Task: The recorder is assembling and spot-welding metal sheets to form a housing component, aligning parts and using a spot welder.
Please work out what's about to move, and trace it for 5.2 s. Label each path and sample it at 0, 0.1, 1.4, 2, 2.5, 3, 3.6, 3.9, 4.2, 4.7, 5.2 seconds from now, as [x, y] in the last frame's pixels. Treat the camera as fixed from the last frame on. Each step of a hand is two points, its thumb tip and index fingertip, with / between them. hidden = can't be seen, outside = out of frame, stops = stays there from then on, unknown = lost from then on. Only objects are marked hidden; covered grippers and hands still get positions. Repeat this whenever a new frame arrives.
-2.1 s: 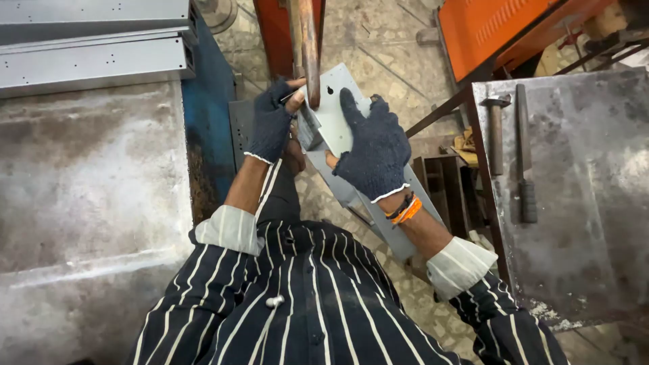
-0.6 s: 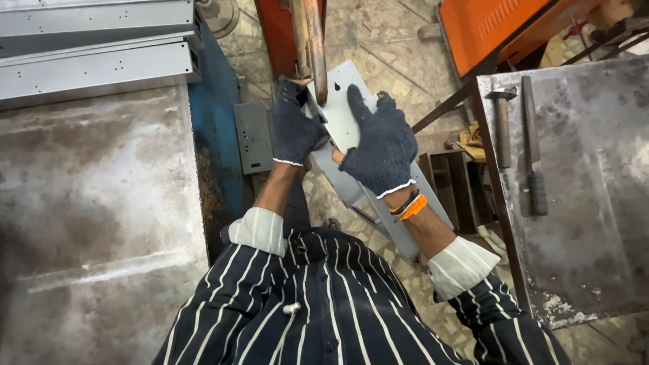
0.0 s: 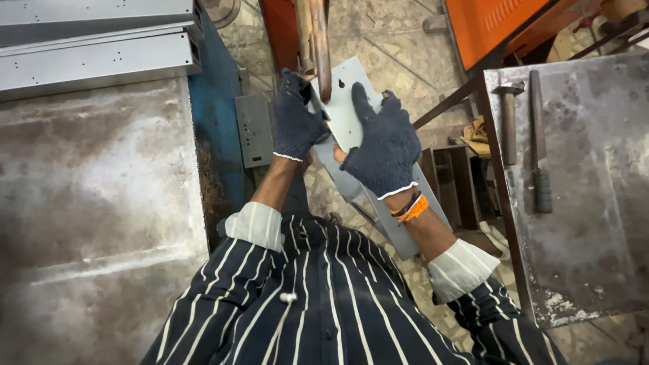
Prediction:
grey sheet-metal housing frame: [373, 164] [374, 164] [383, 142] [406, 119] [408, 111] [400, 138] [393, 177] [428, 204] [447, 228] [471, 237] [479, 211]
small flat metal strip: hidden hidden hidden hidden hidden hidden hidden hidden hidden [408, 139] [439, 118]
left hand: [332, 114]/[313, 80] [331, 113]/[309, 79] [338, 116]/[314, 74] [345, 119]/[307, 93] [348, 120]/[307, 97] [349, 125]/[316, 81] [353, 143]/[337, 94] [378, 167]/[366, 127] [370, 166]/[383, 152] [398, 148]/[397, 155] [429, 124]/[423, 138]
right hand: [339, 147]/[357, 85] [340, 149]/[357, 85] [349, 138]/[355, 73] [369, 132]/[348, 76] [371, 131]/[347, 73] [367, 145]/[363, 82] [363, 176]/[389, 109] [392, 196]/[429, 134] [414, 218]/[457, 162] [485, 271]/[581, 224] [535, 272]/[645, 228]

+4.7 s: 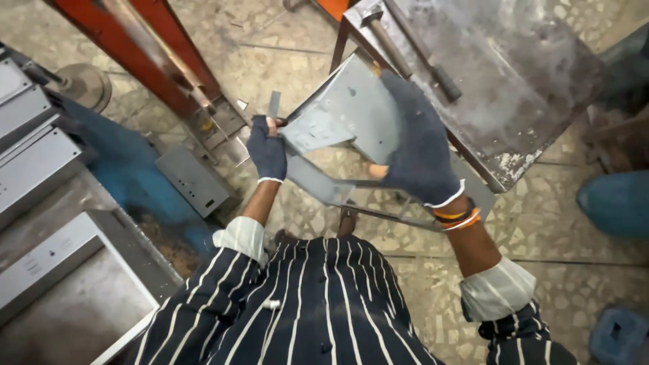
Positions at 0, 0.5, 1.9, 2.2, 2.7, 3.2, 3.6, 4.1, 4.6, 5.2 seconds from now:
grey sheet-metal housing frame: [360, 147] [351, 123] [314, 116] [317, 119] [316, 120] [317, 116] [318, 119] [302, 132] [296, 132] [292, 137]
hammer with wooden handle: [385, 43] [385, 43] [398, 16] [460, 48] [433, 44] [430, 55] [421, 53] [387, 16] [393, 12] [393, 12]
small flat metal strip: [274, 105] [280, 72] [266, 74] [266, 73] [272, 68] [271, 70] [267, 76] [269, 94] [292, 88] [253, 106]
left hand: [269, 118]/[278, 124] [274, 83]/[283, 97] [271, 84]/[275, 99] [270, 83]/[274, 97] [273, 81]/[277, 94] [273, 83]/[277, 94] [271, 87]/[275, 99] [274, 105]/[276, 115] [293, 101]/[291, 113] [256, 123]/[258, 139]
right hand: [368, 164]/[388, 78] [408, 138]/[445, 48] [405, 46]/[397, 44] [448, 57]/[444, 55] [431, 56]/[429, 52] [427, 63]/[430, 55] [419, 65]/[421, 57] [394, 36]/[396, 16] [333, 128]/[320, 116] [328, 135]/[328, 125]

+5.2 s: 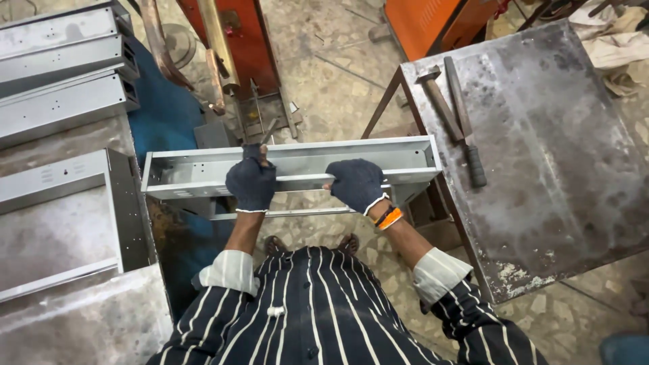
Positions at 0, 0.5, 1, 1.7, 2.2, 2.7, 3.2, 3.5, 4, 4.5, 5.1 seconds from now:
grey sheet-metal housing frame: [292, 174] [269, 176] [240, 174] [192, 211] [197, 177] [207, 158] [204, 164] [203, 177] [211, 187] [221, 188] [222, 187]
small flat metal strip: [269, 132] [300, 151] [109, 127] [159, 154] [161, 113] [166, 95] [176, 105] [218, 159] [237, 156] [295, 103] [280, 108]
left hand: [264, 148]/[260, 162] [283, 170]/[283, 161] [86, 139]/[105, 150] [154, 167]/[167, 183] [149, 126]/[162, 147] [156, 105]/[170, 123] [165, 116]/[183, 130] [198, 159]/[198, 159] [210, 149]/[191, 122] [224, 136]/[215, 101] [228, 138]/[221, 115]
right hand: [325, 188]/[330, 177] [292, 195]/[292, 185] [295, 200]/[300, 184] [244, 181]/[252, 144] [225, 152]/[257, 90] [234, 136]/[251, 74] [237, 148]/[255, 82] [239, 161]/[255, 133] [260, 154]/[264, 156] [306, 109]/[302, 100] [291, 112]/[283, 103]

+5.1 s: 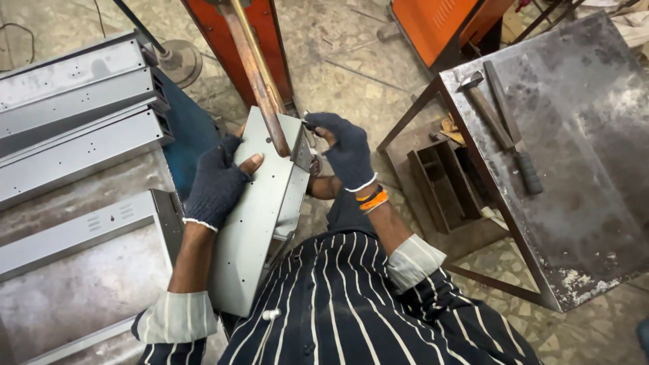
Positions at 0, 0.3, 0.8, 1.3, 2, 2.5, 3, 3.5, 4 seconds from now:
right hand: [321, 127]/[312, 118] [309, 123]/[303, 114] [298, 115]/[290, 115] [302, 118]/[286, 113] [303, 128]/[292, 114] [302, 131]/[296, 118] [305, 133]/[300, 122] [285, 160]/[298, 124] [287, 168]/[298, 126]

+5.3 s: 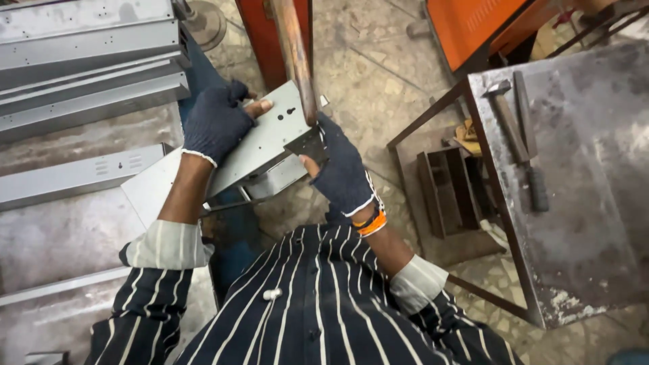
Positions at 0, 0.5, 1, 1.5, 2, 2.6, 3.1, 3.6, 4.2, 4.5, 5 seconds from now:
grey sheet-metal housing frame: [233, 162] [241, 165] [246, 173] [258, 192] [300, 223] [349, 242] [526, 264] outside outside [568, 109] [568, 109]
small flat metal strip: hidden hidden hidden [341, 151] [350, 179] [423, 208] [440, 94] [466, 115] [466, 110] [440, 109] [282, 137]
left hand: [270, 103]/[254, 97] [271, 110]/[250, 122] [254, 102]/[248, 125] [272, 120]/[268, 143] [344, 175]/[343, 159] [413, 216]/[405, 213] [441, 105]/[432, 114] [457, 124]/[456, 136] [458, 120]/[458, 132] [433, 120]/[435, 129] [278, 148]/[280, 149]
right hand: [304, 157]/[320, 112] [320, 162]/[326, 117] [324, 147]/[326, 114] [342, 166]/[345, 150] [364, 170]/[366, 164] [407, 297]/[416, 271] [507, 231]/[556, 236] outside outside [596, 67]/[648, 29] [327, 125]/[325, 110]

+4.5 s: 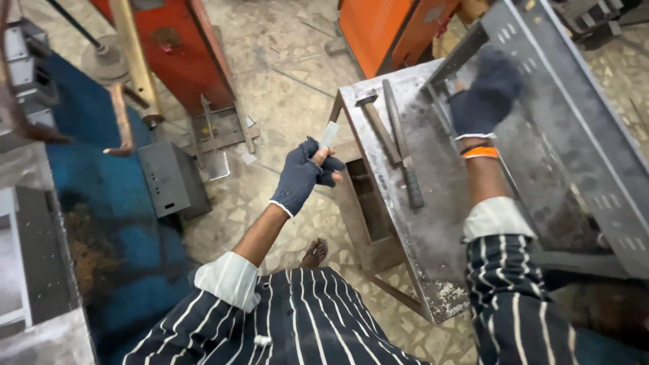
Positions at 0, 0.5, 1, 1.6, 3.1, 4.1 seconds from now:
grey sheet-metal housing frame: [25, 259] [25, 259] [25, 259] outside [216, 172] [163, 168]
small flat metal strip: [329, 137] [187, 176] [61, 206] [111, 217] [249, 182] [119, 152]
left hand: [322, 148]/[328, 156] [184, 189]/[188, 188] [62, 208]/[53, 211] [111, 222]/[105, 222] [242, 187]/[248, 198] [123, 154]/[120, 152]
right hand: [459, 87]/[486, 55] [227, 162]/[222, 147] [164, 192]/[161, 184] [160, 198]/[162, 191] [241, 156]/[232, 147] [210, 142]/[213, 108]

